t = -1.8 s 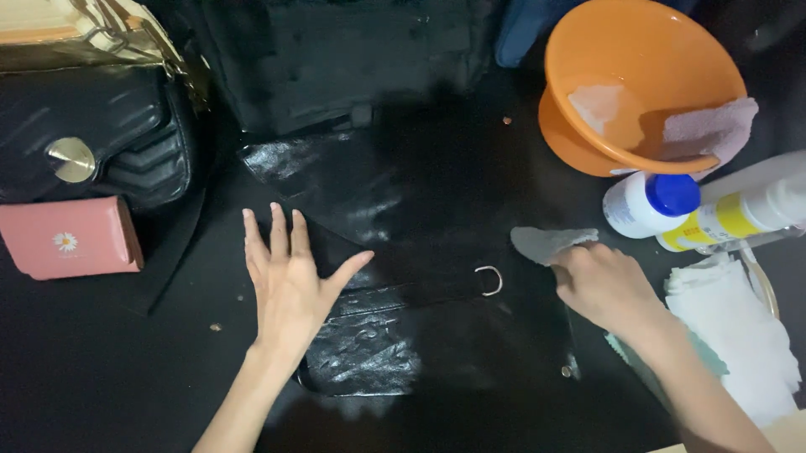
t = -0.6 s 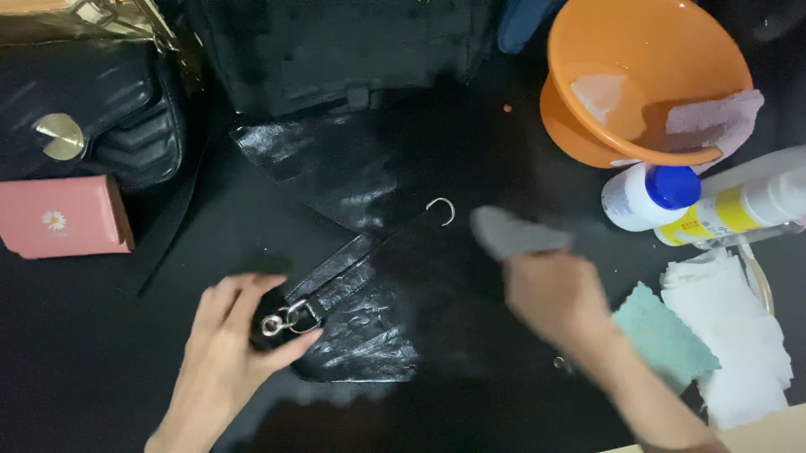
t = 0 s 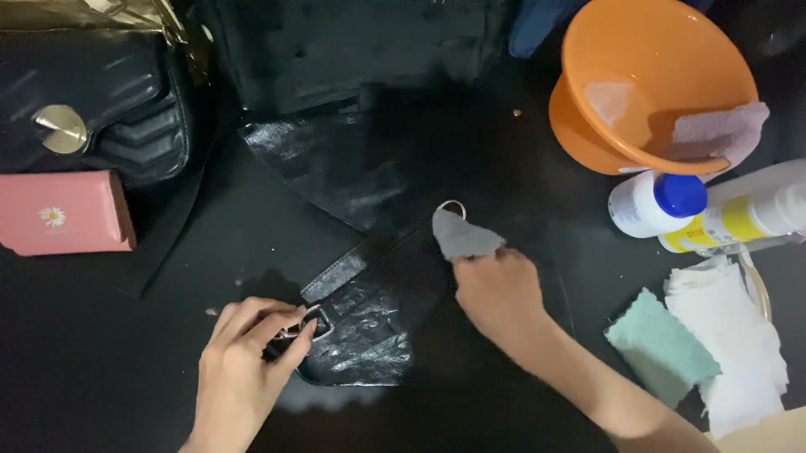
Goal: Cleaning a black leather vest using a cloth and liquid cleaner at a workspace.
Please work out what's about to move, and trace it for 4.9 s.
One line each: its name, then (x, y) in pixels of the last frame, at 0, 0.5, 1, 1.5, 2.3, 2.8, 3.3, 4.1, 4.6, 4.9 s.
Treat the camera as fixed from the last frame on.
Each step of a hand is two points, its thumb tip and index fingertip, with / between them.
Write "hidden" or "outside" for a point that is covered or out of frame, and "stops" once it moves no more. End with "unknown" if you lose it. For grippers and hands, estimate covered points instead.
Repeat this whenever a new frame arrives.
grey cleaning cloth: (462, 237) (417, 261) (483, 229) (380, 318) (487, 188) (498, 206) (492, 212) (420, 249) (437, 243) (540, 241)
left hand: (310, 328)/(304, 317) (312, 323)/(306, 315) (330, 338)/(321, 303) (320, 305)/(325, 323) (304, 295)/(315, 297) (249, 375)/(248, 329) (256, 360)/(258, 344) (191, 388)/(113, 363) (402, 281)/(381, 228) (394, 278)/(382, 229)
right hand: (473, 270)/(475, 282) (431, 291)/(412, 264) (482, 259)/(479, 265) (398, 344)/(407, 363) (496, 211)/(485, 219) (500, 232)/(497, 247) (492, 238)/(490, 250) (431, 274)/(437, 283) (441, 276)/(440, 275) (540, 272)/(537, 283)

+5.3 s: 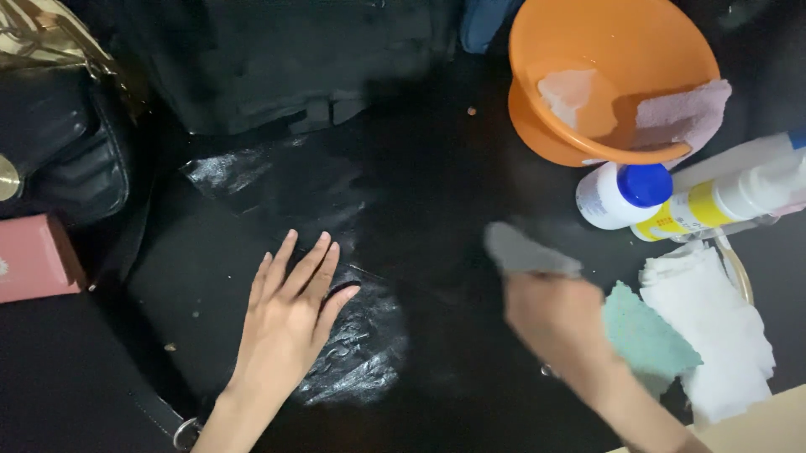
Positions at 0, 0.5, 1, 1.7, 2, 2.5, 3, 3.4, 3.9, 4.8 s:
grey cleaning cloth: (524, 252) (434, 262) (524, 261) (425, 297) (378, 280) (416, 290) (450, 297) (376, 270) (524, 326) (586, 342)
left hand: (351, 294)/(337, 250) (345, 291)/(337, 263) (309, 301)/(332, 256) (313, 298)/(315, 276) stops
right hand: (539, 277)/(531, 276) (450, 301)/(449, 298) (520, 302)/(518, 312) (449, 321)/(452, 339) (385, 297)/(401, 320) (426, 313)/(444, 332) (462, 328)/(468, 337) (391, 294)/(405, 309) (542, 348)/(560, 375) (604, 397)/(605, 385)

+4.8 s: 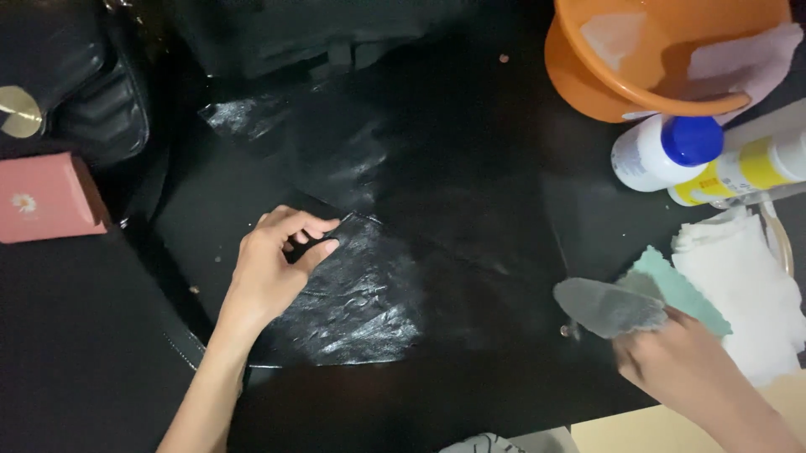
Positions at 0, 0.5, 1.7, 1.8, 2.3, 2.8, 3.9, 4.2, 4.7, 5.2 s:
grey cleaning cloth: (607, 307) (529, 268) (591, 324) (567, 309) (617, 325) (564, 224) (537, 115) (562, 196) (516, 81) (500, 104)
right hand: (622, 362)/(624, 350) (550, 292)/(550, 295) (581, 357)/(576, 341) (556, 340)/(559, 318) (614, 366)/(606, 342) (534, 244)/(553, 261) (518, 139)/(511, 127) (532, 222)/(532, 212) (493, 113)/(499, 120) (477, 143)/(481, 149)

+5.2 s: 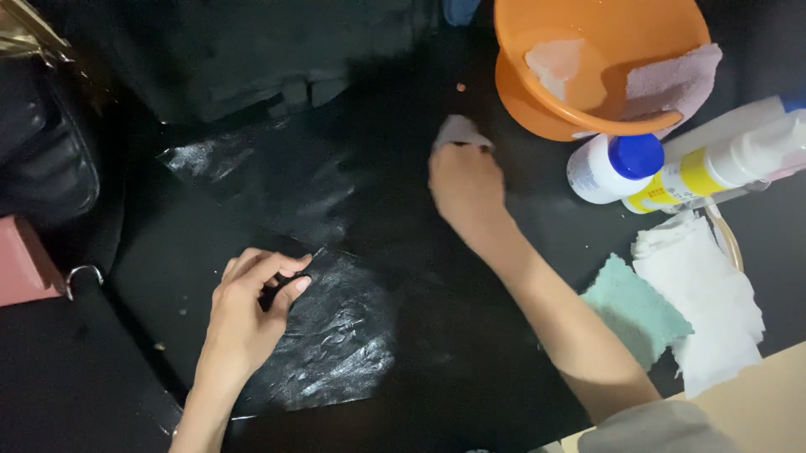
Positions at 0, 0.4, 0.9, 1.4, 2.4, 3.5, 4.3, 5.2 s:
grey cleaning cloth: (460, 132) (483, 132) (475, 134) (436, 162) (391, 212) (472, 212) (532, 253) (564, 313)
right hand: (441, 170)/(446, 175) (479, 163)/(479, 136) (453, 157)/(475, 174) (424, 176)/(424, 197) (394, 242)/(387, 238) (469, 238)/(465, 249) (525, 281)/(514, 258) (555, 353)/(547, 336)

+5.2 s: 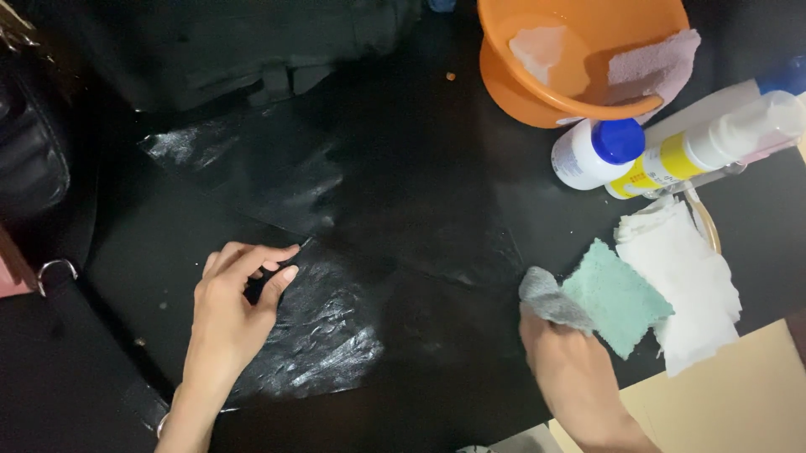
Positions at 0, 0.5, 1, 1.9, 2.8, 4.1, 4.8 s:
grey cleaning cloth: (550, 298) (477, 153) (517, 248) (333, 251) (439, 278) (559, 304) (468, 292)
black leather vest with strap: (361, 233) (359, 228) (357, 228) (349, 221) stops
left hand: (290, 276)/(298, 253) (289, 272)/(295, 247) (290, 271)/(294, 249) (281, 262)/(281, 250) (278, 268)/(282, 245) stops
right hand: (542, 337)/(533, 321) (489, 186)/(474, 164) (509, 265)/(502, 243) (346, 262)/(354, 303) (460, 311)/(433, 307) (567, 349)/(573, 346) (480, 330)/(464, 321)

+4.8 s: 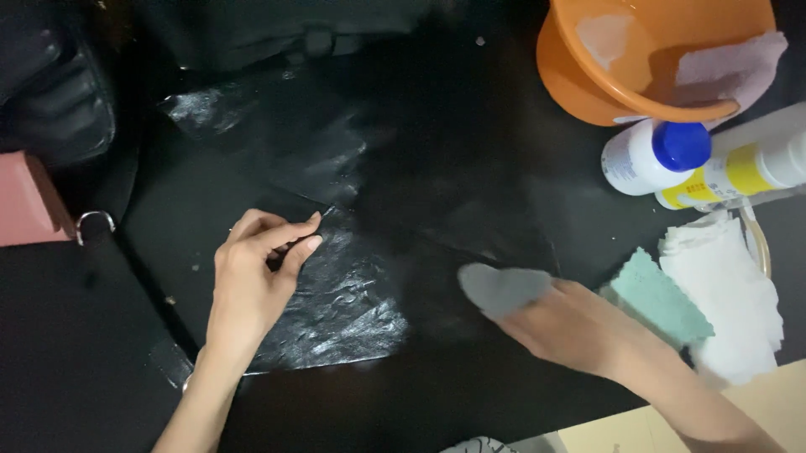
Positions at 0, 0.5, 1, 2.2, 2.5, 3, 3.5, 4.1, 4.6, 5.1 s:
grey cleaning cloth: (501, 288) (349, 220) (326, 238) (392, 247) (381, 245) (407, 250) (395, 249) (439, 258) (340, 259) (341, 257)
left hand: (315, 243)/(319, 218) (313, 242)/(311, 218) (294, 239)/(300, 214) (288, 261)/(291, 229) (291, 263)/(290, 227) (292, 261)/(289, 227) (291, 261)/(288, 223) (291, 260)/(288, 227) (290, 259)/(286, 221) (306, 344)/(280, 219)
right hand: (510, 328)/(493, 318) (349, 243)/(378, 265) (324, 275)/(338, 298) (381, 278)/(380, 288) (374, 283)/(366, 283) (410, 295)/(392, 271) (388, 282)/(391, 288) (436, 296)/(422, 279) (345, 293)/(341, 302) (339, 289)/(347, 305)

